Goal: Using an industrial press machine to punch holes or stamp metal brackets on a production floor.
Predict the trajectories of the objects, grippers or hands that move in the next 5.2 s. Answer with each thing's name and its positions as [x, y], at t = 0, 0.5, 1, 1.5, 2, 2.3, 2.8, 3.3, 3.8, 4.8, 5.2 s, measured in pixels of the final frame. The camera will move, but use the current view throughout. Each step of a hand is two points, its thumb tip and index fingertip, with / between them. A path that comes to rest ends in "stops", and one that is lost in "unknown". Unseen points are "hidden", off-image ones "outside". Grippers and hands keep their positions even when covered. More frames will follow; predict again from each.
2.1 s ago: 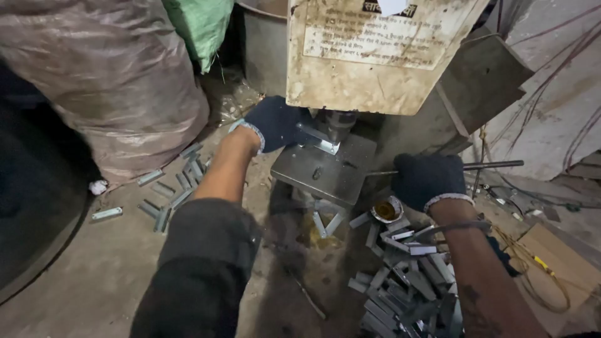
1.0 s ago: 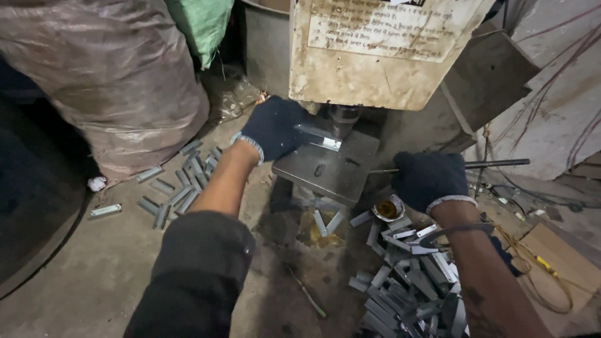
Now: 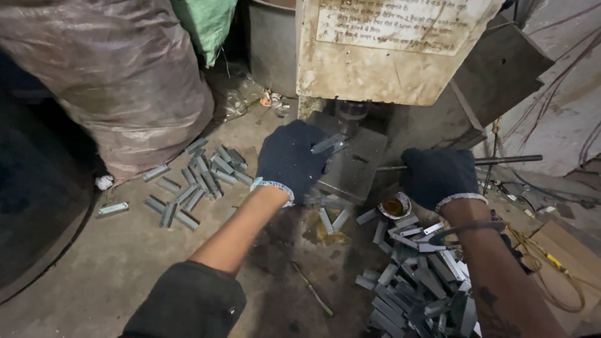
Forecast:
small metal channel bracket: [328, 145] [323, 136] [331, 130] [325, 142] [328, 146] [334, 151] [333, 140] [332, 136] [332, 132] [339, 149] [330, 144]
long metal press lever: [458, 163] [458, 163] [460, 162] [459, 163] [464, 161] [462, 163] [439, 184] [423, 186] [406, 191] [460, 163] [460, 164]
left hand: [321, 154]/[321, 143] [321, 137]/[309, 128] [318, 124]/[306, 116] [328, 149]/[319, 135] [322, 158]/[317, 129] [324, 158]/[322, 151] [321, 143]/[321, 135] [318, 136]/[323, 117] [322, 134]/[321, 114] [341, 159]/[338, 150] [335, 150]/[329, 130]
right hand: [405, 179]/[411, 171] [403, 178]/[410, 171] [403, 175]/[410, 168] [404, 177]/[408, 172] [423, 181]/[426, 166] [423, 186]/[429, 169] [409, 196]/[419, 175] [404, 200]/[408, 179] [389, 203]/[397, 185] [417, 176]/[429, 170] [420, 175]/[430, 171]

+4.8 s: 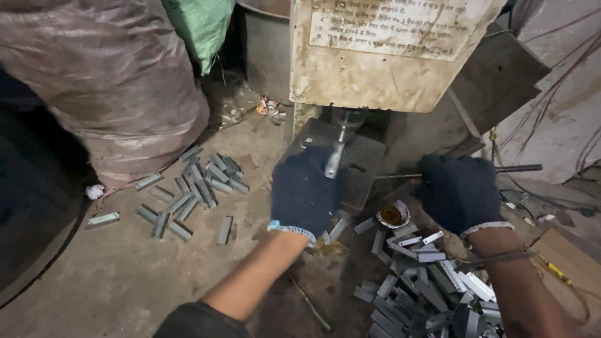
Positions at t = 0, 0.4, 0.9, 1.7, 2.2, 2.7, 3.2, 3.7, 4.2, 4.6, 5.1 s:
small metal channel bracket: [334, 160] [325, 154] [321, 139] [332, 159] [321, 144] [335, 163] [322, 143] [323, 154] [321, 144] [319, 146] [327, 159]
long metal press lever: [458, 173] [459, 174] [459, 175] [438, 190] [454, 181] [459, 179] stops
left hand: [336, 170]/[334, 160] [331, 160]/[324, 140] [315, 144]/[314, 122] [343, 166]/[329, 156] [319, 149]/[319, 125] [346, 174]/[334, 164] [319, 148]/[316, 129] [327, 161]/[312, 145] [319, 151]/[313, 130] [322, 159]/[313, 131] [345, 170]/[335, 152]
right hand: [415, 186]/[427, 180] [418, 185]/[428, 181] [413, 188]/[427, 183] [403, 190]/[409, 189] [402, 191]/[411, 186] [406, 190]/[414, 186] [406, 193]/[412, 183] stops

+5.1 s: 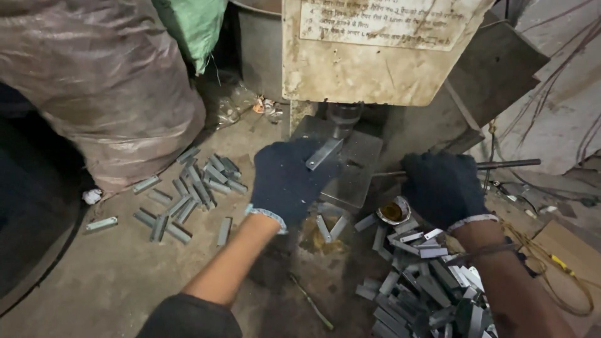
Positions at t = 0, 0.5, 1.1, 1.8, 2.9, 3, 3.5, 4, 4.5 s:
small metal channel bracket: [324, 154] [322, 143] [320, 144] [320, 144] [317, 158] [315, 163] [316, 165] [259, 195] [175, 228]
long metal press lever: [456, 168] [408, 195] [402, 199] [402, 197] [461, 165] stops
left hand: [342, 165]/[331, 147] [322, 147]/[311, 130] [323, 148]/[312, 133] [321, 148]/[309, 132] [319, 166]/[317, 153] [307, 163]/[303, 143] [304, 176]/[293, 141] [239, 205]/[246, 190] [187, 233]/[172, 221]
right hand: [404, 187]/[409, 176] [398, 202]/[398, 189] [387, 203]/[391, 190] [385, 202]/[389, 192] [395, 236]/[395, 227] [400, 256]/[391, 247] [324, 316]/[322, 309] [334, 336]/[336, 315] [405, 267]/[409, 245]

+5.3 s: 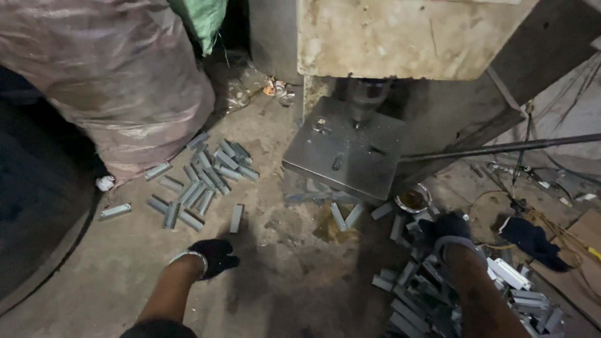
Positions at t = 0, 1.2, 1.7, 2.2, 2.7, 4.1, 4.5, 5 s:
dirty green toothbrush: hidden hidden [430, 250] [394, 160] [387, 163] [343, 333] stops
left hand: [237, 262]/[228, 251] [244, 261]/[236, 253] [244, 257]/[232, 253] [244, 258]/[235, 252] [241, 259]/[232, 254] [248, 253]/[240, 247] [256, 244]/[255, 242] [341, 228]/[349, 197]
right hand: [420, 224]/[436, 218] [422, 231]/[434, 227] [446, 251]/[430, 250] [411, 188]/[401, 194] [406, 192]/[395, 193] [382, 318]/[381, 312] [371, 287]/[370, 283] [395, 221]/[392, 214]

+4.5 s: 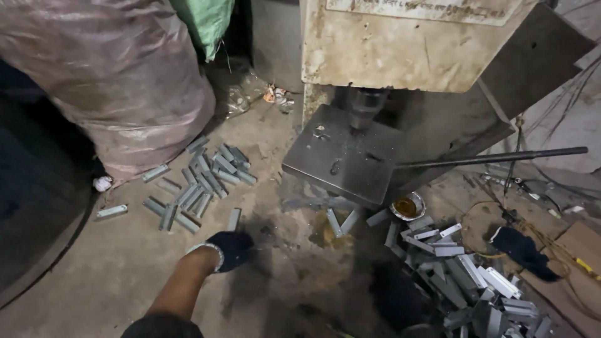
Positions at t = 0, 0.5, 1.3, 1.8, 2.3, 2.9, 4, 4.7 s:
small metal channel bracket: hidden [360, 215] [356, 158] [343, 150] [341, 143] [340, 135] [333, 150] [336, 154]
long metal press lever: [491, 158] [491, 158] [489, 163] [486, 165] [462, 189] [433, 198] [482, 166] [480, 169]
left hand: [254, 252]/[252, 249] [341, 237]/[349, 207] [328, 163]/[330, 157] [323, 161]/[330, 143] [324, 149]/[329, 134] [325, 135]/[333, 114] [328, 160]/[324, 136] [328, 156]/[325, 151]
right hand: [365, 298]/[365, 294] [392, 232]/[390, 225] [473, 174]/[462, 174] [474, 181]/[498, 167] [445, 211]/[464, 191] [423, 221]/[443, 201] [471, 190]/[488, 166] [467, 199]/[484, 170]

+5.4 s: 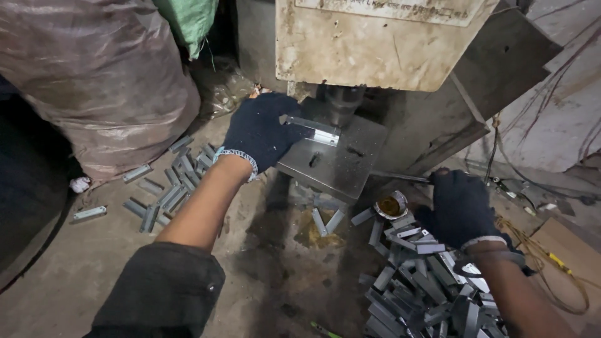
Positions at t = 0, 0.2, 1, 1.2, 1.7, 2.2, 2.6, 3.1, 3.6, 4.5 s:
small metal channel bracket: [313, 131] [313, 128] [311, 127] [309, 133] [298, 142] [320, 140] [322, 135] [321, 137] [317, 127] [314, 127]
long metal press lever: [430, 180] [421, 184] [460, 158] [460, 155] [457, 156] [456, 156] [447, 165] [439, 170] [420, 180] [458, 163]
left hand: [307, 131]/[295, 109] [307, 128]/[296, 109] [305, 129]/[297, 116] [309, 140]/[294, 120] [294, 141]/[294, 124] [320, 142]/[312, 137] [325, 141]/[314, 131] [325, 144]/[309, 132] [307, 124]/[301, 107] [304, 130]/[301, 113]
right hand: [414, 207]/[435, 182] [405, 215]/[425, 190] [445, 181]/[457, 159] [443, 183]/[458, 162] [438, 180]/[450, 153] [436, 183]/[448, 153] [431, 194]/[446, 165] [426, 192]/[434, 170] [408, 208]/[421, 178] [436, 194]/[442, 168]

